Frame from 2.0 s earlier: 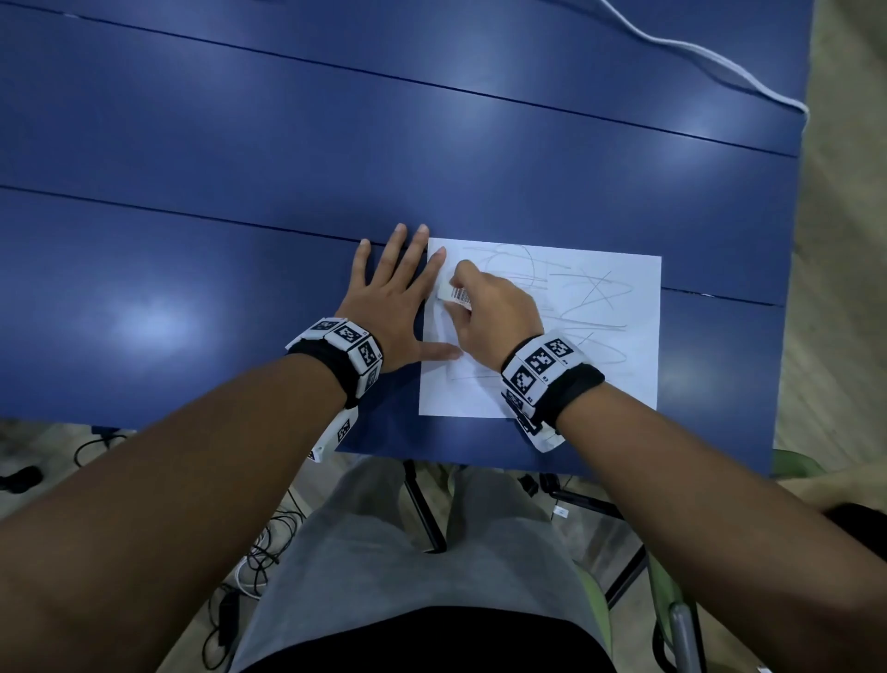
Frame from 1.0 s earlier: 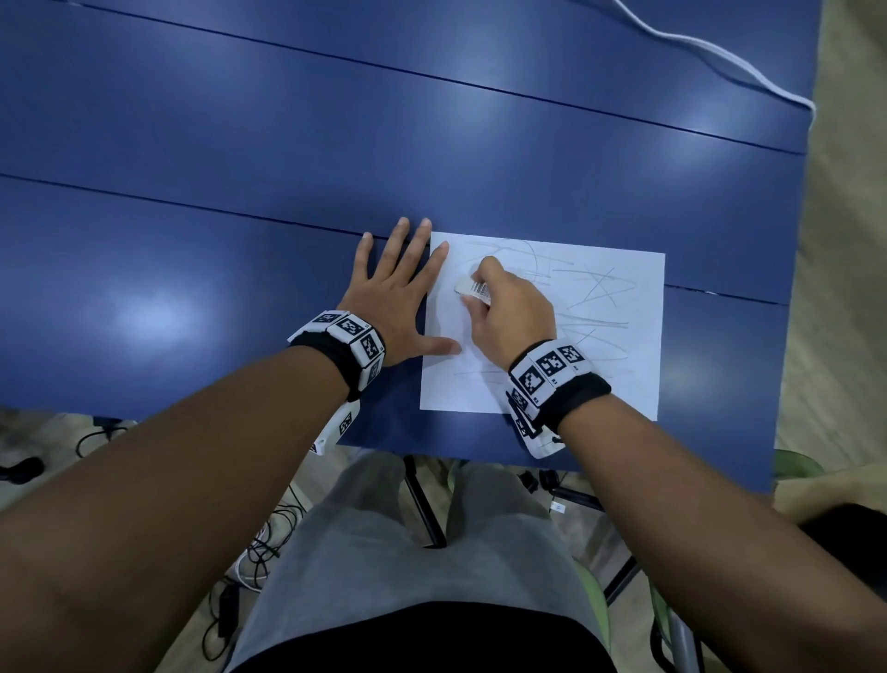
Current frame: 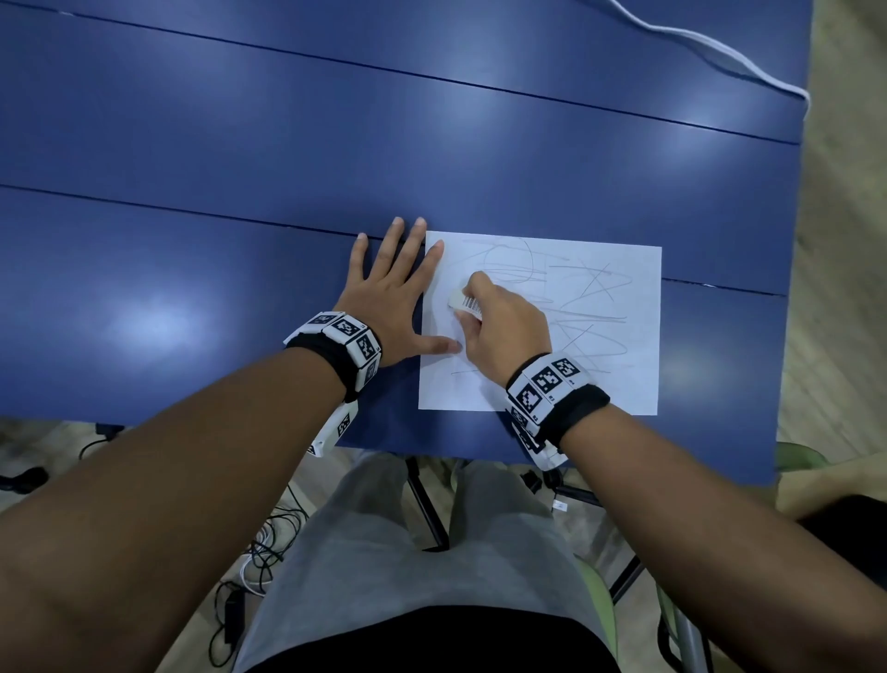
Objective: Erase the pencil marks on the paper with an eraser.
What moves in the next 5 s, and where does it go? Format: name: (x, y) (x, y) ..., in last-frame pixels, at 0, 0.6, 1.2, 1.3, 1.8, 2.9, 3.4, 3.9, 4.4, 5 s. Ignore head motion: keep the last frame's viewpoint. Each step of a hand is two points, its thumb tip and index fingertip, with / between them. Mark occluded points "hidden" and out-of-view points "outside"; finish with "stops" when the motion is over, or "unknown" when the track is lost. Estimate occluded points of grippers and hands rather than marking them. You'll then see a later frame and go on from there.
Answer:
white eraser with printed sleeve: (466, 303) (462, 307) (464, 302) (474, 291) (460, 297) (463, 291) (481, 282) (470, 310) (453, 332) (458, 326)
left hand: (459, 341)/(434, 240) (459, 341)/(434, 240) (462, 337)/(435, 239) (461, 338)/(436, 239) (461, 337)/(435, 240) (461, 339)/(435, 240) (453, 364)/(441, 259) stops
right hand: (461, 309)/(471, 295) (457, 311)/(468, 299) (460, 309)/(468, 296) (469, 297)/(478, 285) (454, 302)/(464, 291) (454, 296)/(464, 284) (473, 290)/(484, 277) (464, 316)/(472, 303) (449, 334)/(456, 323) (453, 329)/(461, 317)

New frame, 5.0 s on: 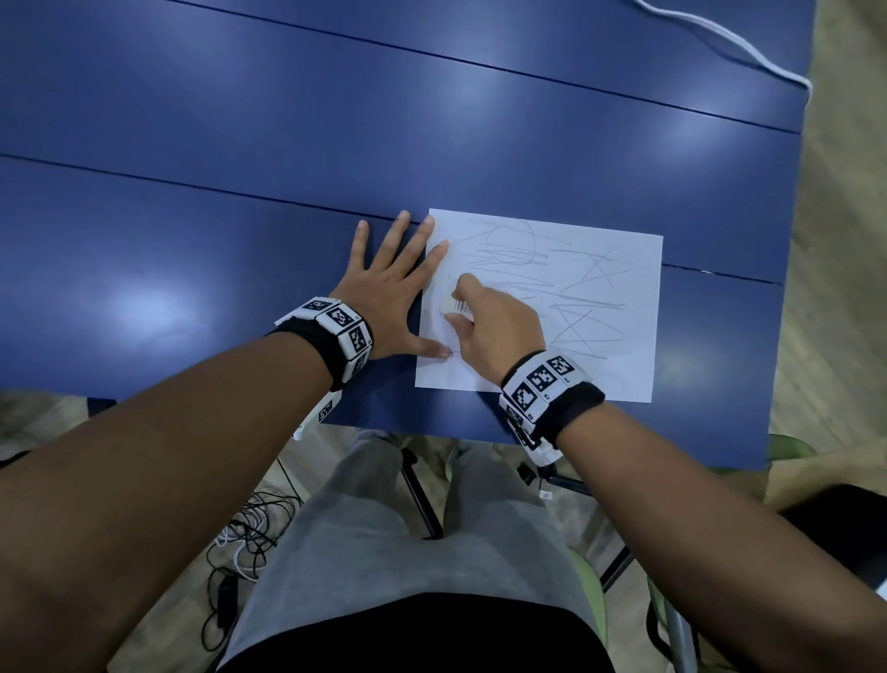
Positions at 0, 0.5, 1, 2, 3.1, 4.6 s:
white eraser with printed sleeve: (457, 307) (463, 307) (476, 301) (464, 316) (462, 304) (469, 281)
right hand: (453, 310)/(460, 298) (455, 311)/(464, 300) (468, 305)/(479, 292) (457, 321)/(466, 309) (453, 308)/(462, 297) (460, 288)/(471, 277)

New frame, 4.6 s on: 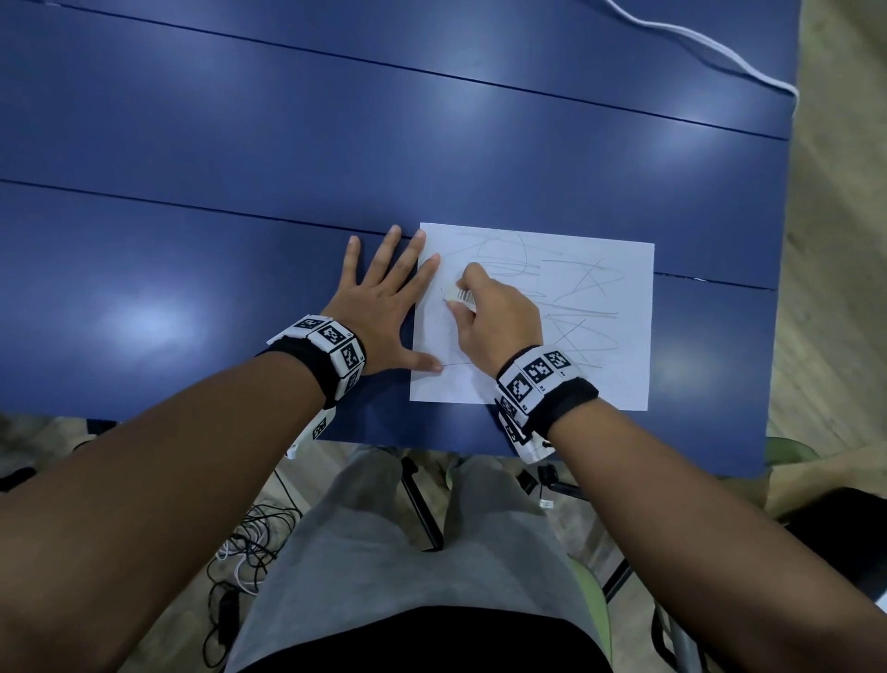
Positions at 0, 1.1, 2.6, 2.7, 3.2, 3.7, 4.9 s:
white eraser with printed sleeve: (462, 294) (465, 281) (442, 308) (463, 284) (443, 305) (477, 284) (474, 283)
right hand: (452, 301)/(464, 289) (455, 284)/(468, 275) (433, 311)/(443, 298) (451, 290)/(463, 279) (434, 310)/(444, 298) (468, 291)/(480, 279) (467, 290)/(478, 280)

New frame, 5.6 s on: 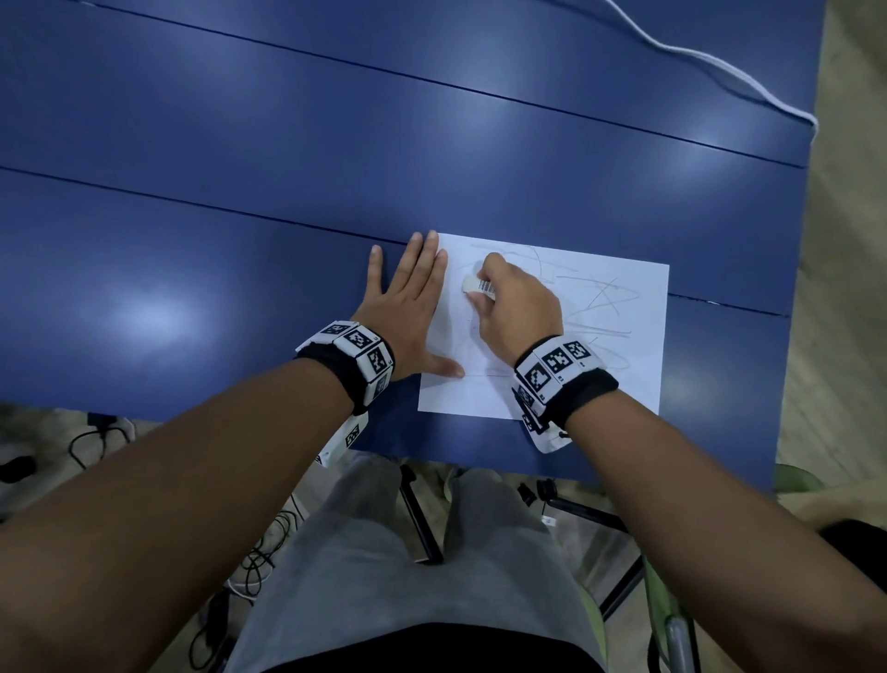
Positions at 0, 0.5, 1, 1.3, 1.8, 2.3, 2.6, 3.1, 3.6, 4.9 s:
left hand: (468, 369)/(435, 251) (470, 369)/(435, 251) (471, 343)/(437, 249) (469, 330)/(444, 249) stops
right hand: (474, 291)/(484, 280) (468, 293)/(479, 283) (468, 293)/(479, 284) (468, 297)/(479, 288) (469, 282)/(481, 273) (461, 281)/(473, 272) (461, 279)/(473, 271) (468, 272)/(481, 264) (479, 285)/(491, 277) (483, 288)/(495, 278)

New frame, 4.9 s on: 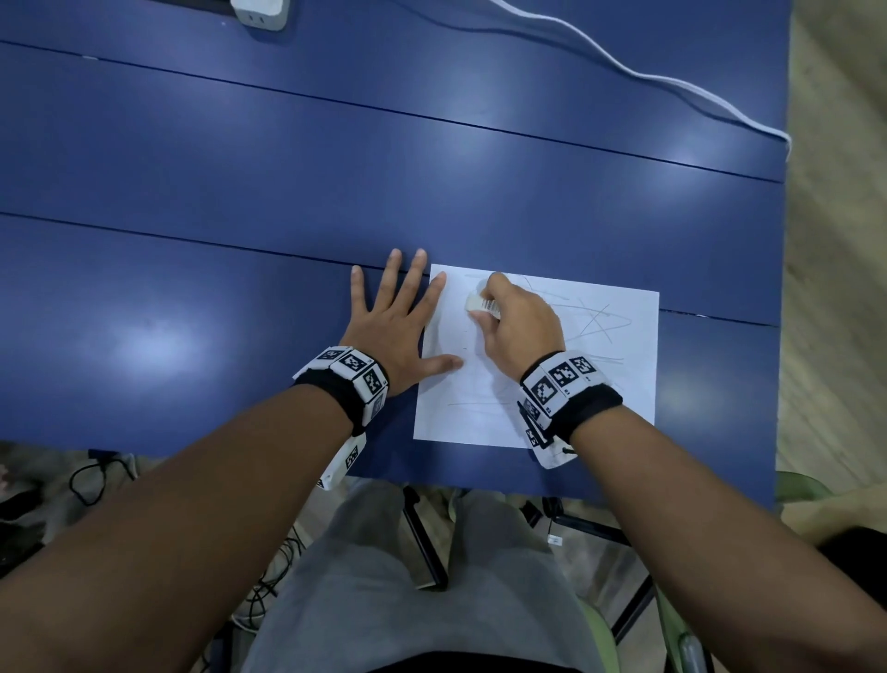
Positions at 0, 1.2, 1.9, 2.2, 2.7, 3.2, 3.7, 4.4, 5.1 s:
white eraser with printed sleeve: (484, 304) (478, 292) (470, 301) (467, 303) (477, 291) (483, 291) (483, 289) (469, 294) (491, 304)
right hand: (476, 310)/(487, 300) (471, 296)/(481, 288) (464, 303)/(475, 294) (465, 304)/(475, 296) (472, 297)/(483, 289) (477, 294)/(488, 286) (478, 294)/(489, 284) (465, 297)/(474, 286) (485, 306)/(495, 299)

